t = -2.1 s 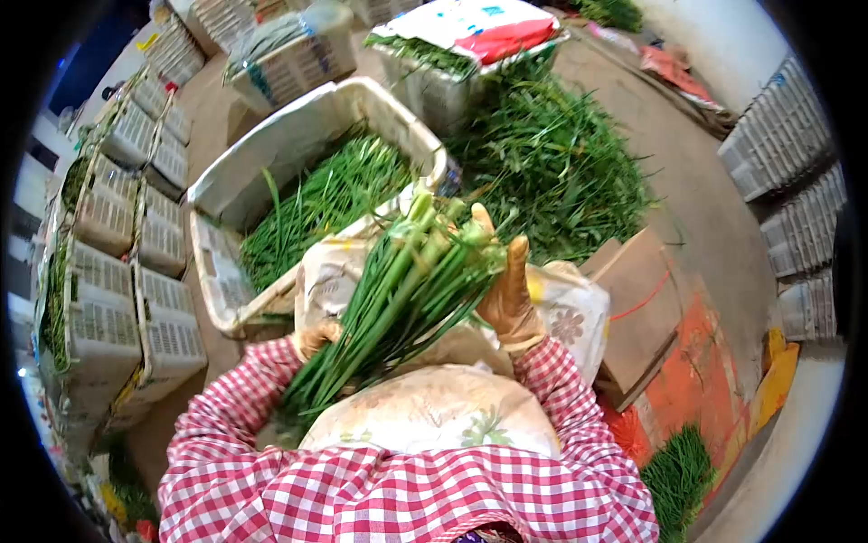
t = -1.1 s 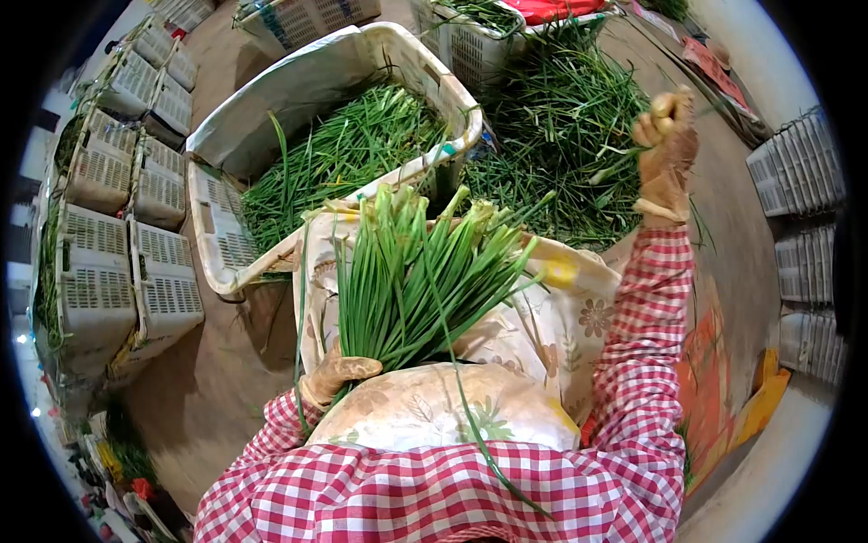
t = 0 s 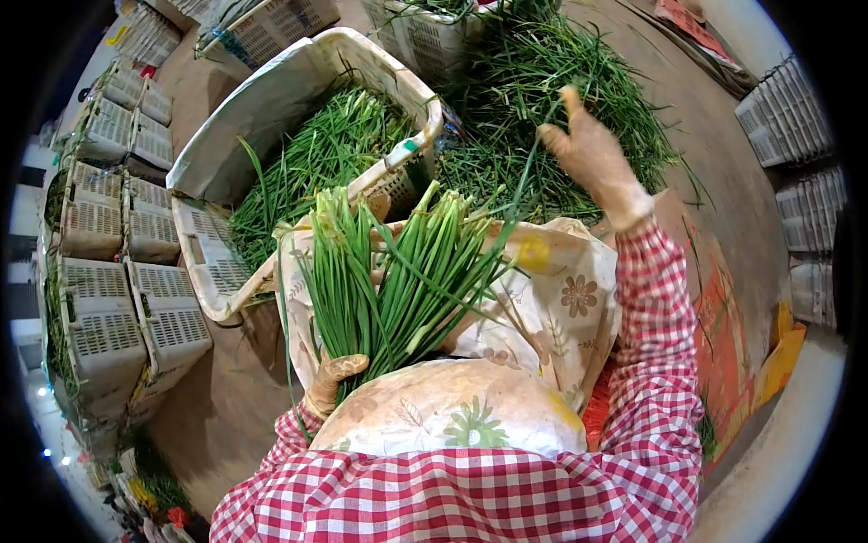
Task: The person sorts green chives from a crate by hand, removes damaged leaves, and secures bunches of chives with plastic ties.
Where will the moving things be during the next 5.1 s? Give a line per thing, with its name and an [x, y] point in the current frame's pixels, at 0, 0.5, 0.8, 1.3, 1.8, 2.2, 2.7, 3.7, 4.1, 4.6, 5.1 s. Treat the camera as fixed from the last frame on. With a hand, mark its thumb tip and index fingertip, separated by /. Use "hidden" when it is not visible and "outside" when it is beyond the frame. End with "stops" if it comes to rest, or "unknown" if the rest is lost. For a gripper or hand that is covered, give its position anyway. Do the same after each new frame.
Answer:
bunch of green chives: [384, 288] [392, 289] [384, 292] [377, 292] [373, 294] [378, 296] [374, 298] [405, 307] [411, 311] [408, 352] [376, 318]
left hand: [352, 363]/[361, 356] [356, 377]/[363, 360] [350, 377]/[357, 364] [344, 370]/[344, 373] [333, 371]/[351, 359] [359, 374]/[359, 342] [377, 380]/[366, 325] [394, 373]/[393, 321] [395, 378]/[398, 331] [383, 405]/[389, 352] [344, 374]/[359, 344]
right hand: [531, 130]/[543, 106] [496, 209]/[499, 203] [582, 118]/[610, 107] [586, 101]/[579, 102] [583, 147]/[592, 140] [528, 199]/[534, 205] [454, 257]/[465, 246] [482, 156]/[457, 92] [532, 149]/[530, 147] [415, 300]/[427, 288] [473, 216]/[494, 229]

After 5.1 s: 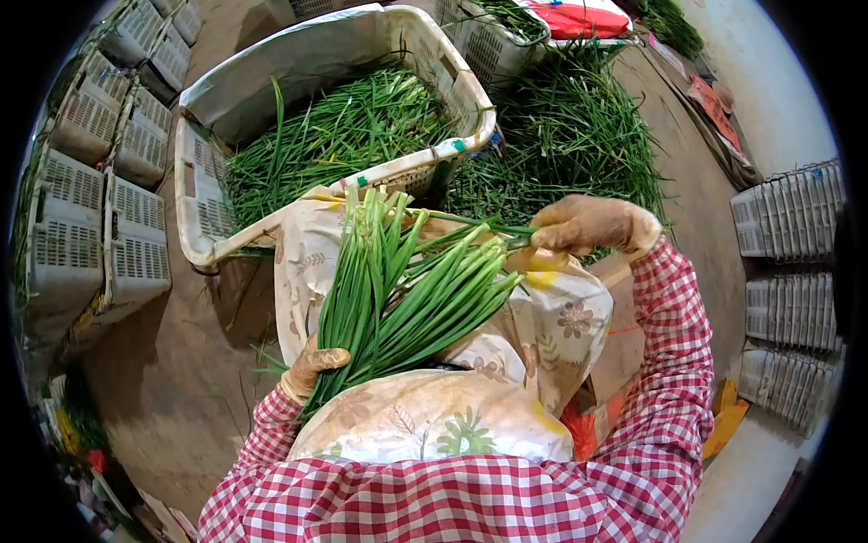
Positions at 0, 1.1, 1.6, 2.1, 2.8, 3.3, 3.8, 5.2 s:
bunch of green chives: [387, 305] [416, 273] [438, 304] [419, 288] [411, 281] [404, 303] [387, 304] [367, 303]
left hand: [344, 357]/[358, 328] [388, 348]/[392, 301] [378, 258]/[388, 229] [364, 353]/[390, 293] [364, 340]/[382, 295] [333, 324]/[374, 301] [295, 327]/[348, 301] [286, 324]/[338, 282]
right hand: [533, 236]/[536, 252] [473, 229]/[418, 224] [508, 223]/[432, 204] [588, 178]/[541, 179] [515, 205]/[533, 148] [477, 255]/[493, 253] [618, 164]/[618, 166] [462, 270]/[454, 262]

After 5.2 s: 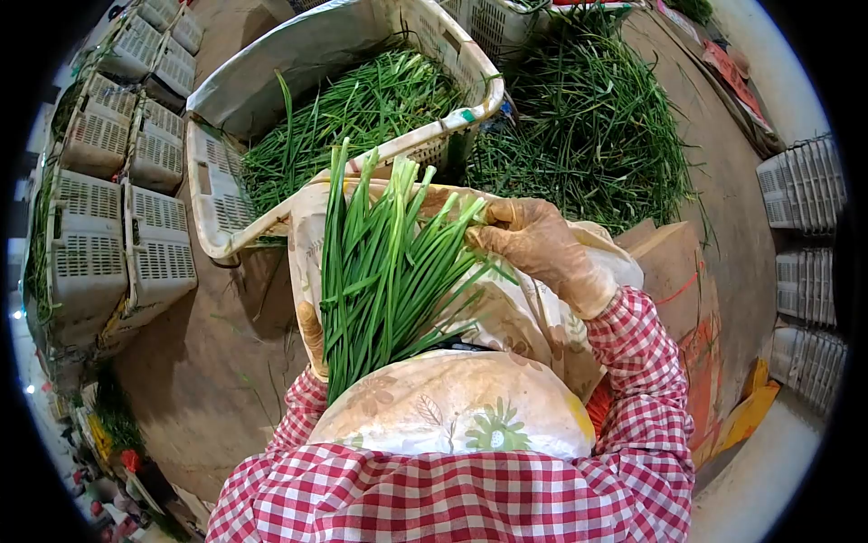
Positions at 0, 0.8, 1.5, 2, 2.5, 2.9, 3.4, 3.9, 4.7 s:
bunch of green chives: [380, 278] [399, 276] [393, 278] [388, 279] [385, 284] [372, 276] [398, 265] [408, 272] [411, 281]
left hand: [295, 304]/[350, 260] [308, 316]/[368, 281] unknown
right hand: [471, 234]/[463, 228] [488, 234]/[483, 225] [507, 259]/[497, 272] [511, 212]/[504, 204] [553, 158]/[539, 164] [482, 294]/[464, 253] [569, 133]/[561, 102] [477, 227]/[459, 211] [447, 257]/[443, 237]

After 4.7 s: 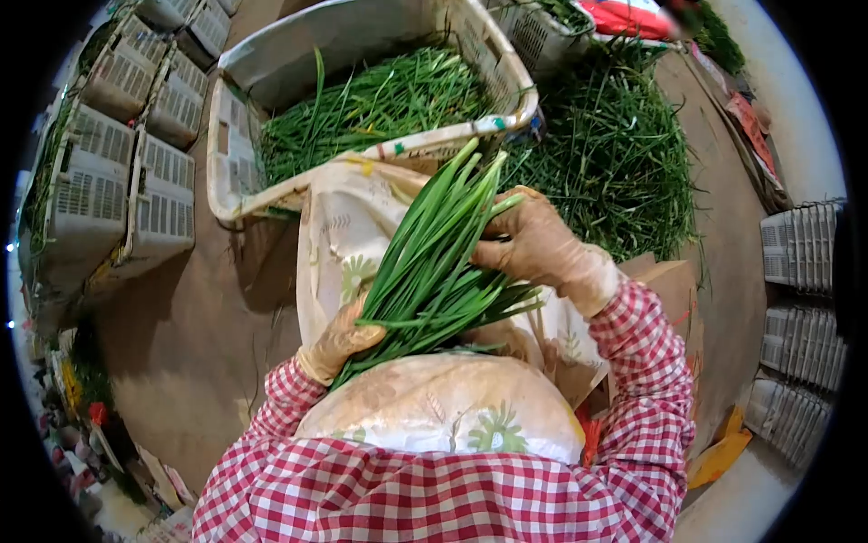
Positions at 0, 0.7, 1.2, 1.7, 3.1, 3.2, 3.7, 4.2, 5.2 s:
bunch of green chives: [427, 271] [430, 272] [433, 269] [433, 270] [427, 265] [428, 267] [407, 260] [424, 255] [526, 169]
left hand: [385, 328]/[392, 279] [396, 332]/[407, 281] [388, 326]/[399, 281] [376, 307]/[387, 285] [351, 290]/[371, 280] [347, 288]/[370, 274] [347, 278]/[381, 266] [354, 287]/[389, 268] [508, 268]/[519, 181]
right hand: [470, 254]/[467, 234] [490, 220]/[484, 212] [557, 150]/[549, 149] [531, 146]/[513, 131] [507, 164]/[505, 177] [536, 142]/[535, 153] [518, 236]/[529, 211] [549, 177]/[559, 179] [521, 213]/[487, 204]

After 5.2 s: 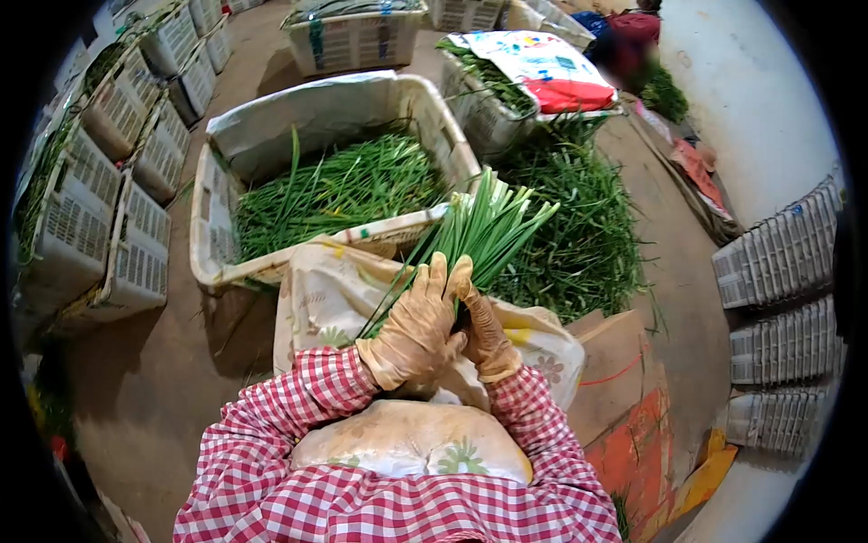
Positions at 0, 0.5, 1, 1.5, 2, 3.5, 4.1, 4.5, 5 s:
bunch of green chives: [468, 251] [562, 275] [485, 305] [482, 294] [488, 304] [484, 326] [567, 159] [632, 91] [629, 241]
left hand: [457, 332]/[462, 261] [392, 263]/[401, 252] [440, 223]/[489, 222] [422, 215]/[490, 191] [468, 247]/[504, 222] [496, 241]/[508, 234] [635, 78]/[631, 78] [734, 268]/[736, 238] [685, 363]/[698, 333]
right hand: [464, 287]/[438, 281] [569, 278]/[555, 282] [497, 329]/[489, 333] [512, 294]/[519, 301] [469, 232]/[472, 227] [572, 206]/[561, 200] [693, 237]/[684, 214] [667, 232]/[695, 167] [582, 299]/[634, 263]

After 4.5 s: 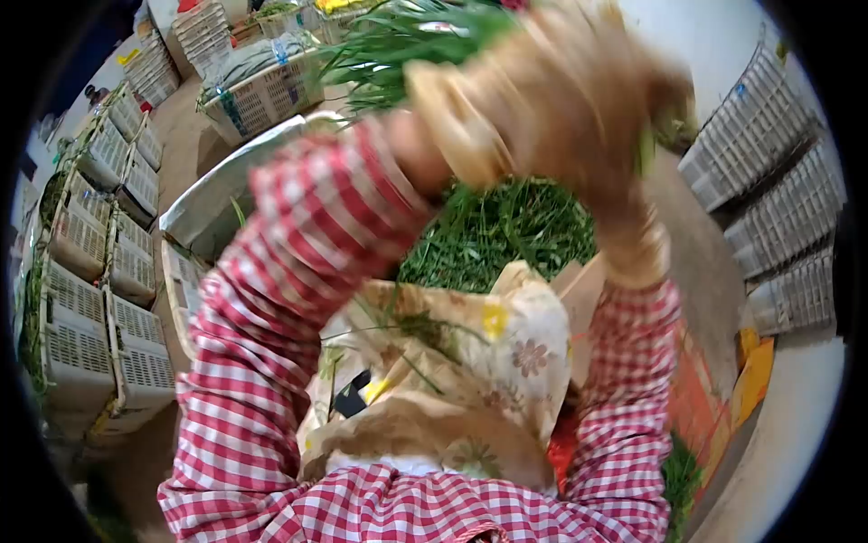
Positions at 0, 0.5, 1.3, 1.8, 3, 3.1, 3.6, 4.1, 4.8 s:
bunch of green chives: [420, 48] [523, 181] [677, 313] [605, 306] [567, 282] stops
bunch of green chives: hidden hidden hidden hidden hidden hidden [296, 275] [312, 274] [317, 249]
left hand: [614, 152]/[610, 121] [633, 279]/[640, 242] [602, 142]/[617, 146] [285, 219]/[301, 214] [230, 221]/[222, 227] [240, 216]/[221, 224] [303, 278]/[297, 245] [318, 295]/[307, 257] [308, 263]/[311, 256]
right hand: [490, 155]/[515, 76] [493, 256]/[537, 200] [677, 313]/[689, 282] [586, 313]/[615, 282] [417, 269]/[424, 265] [420, 282]/[428, 280] [411, 289]/[420, 289] [423, 297]/[429, 291] [422, 287]/[432, 283]

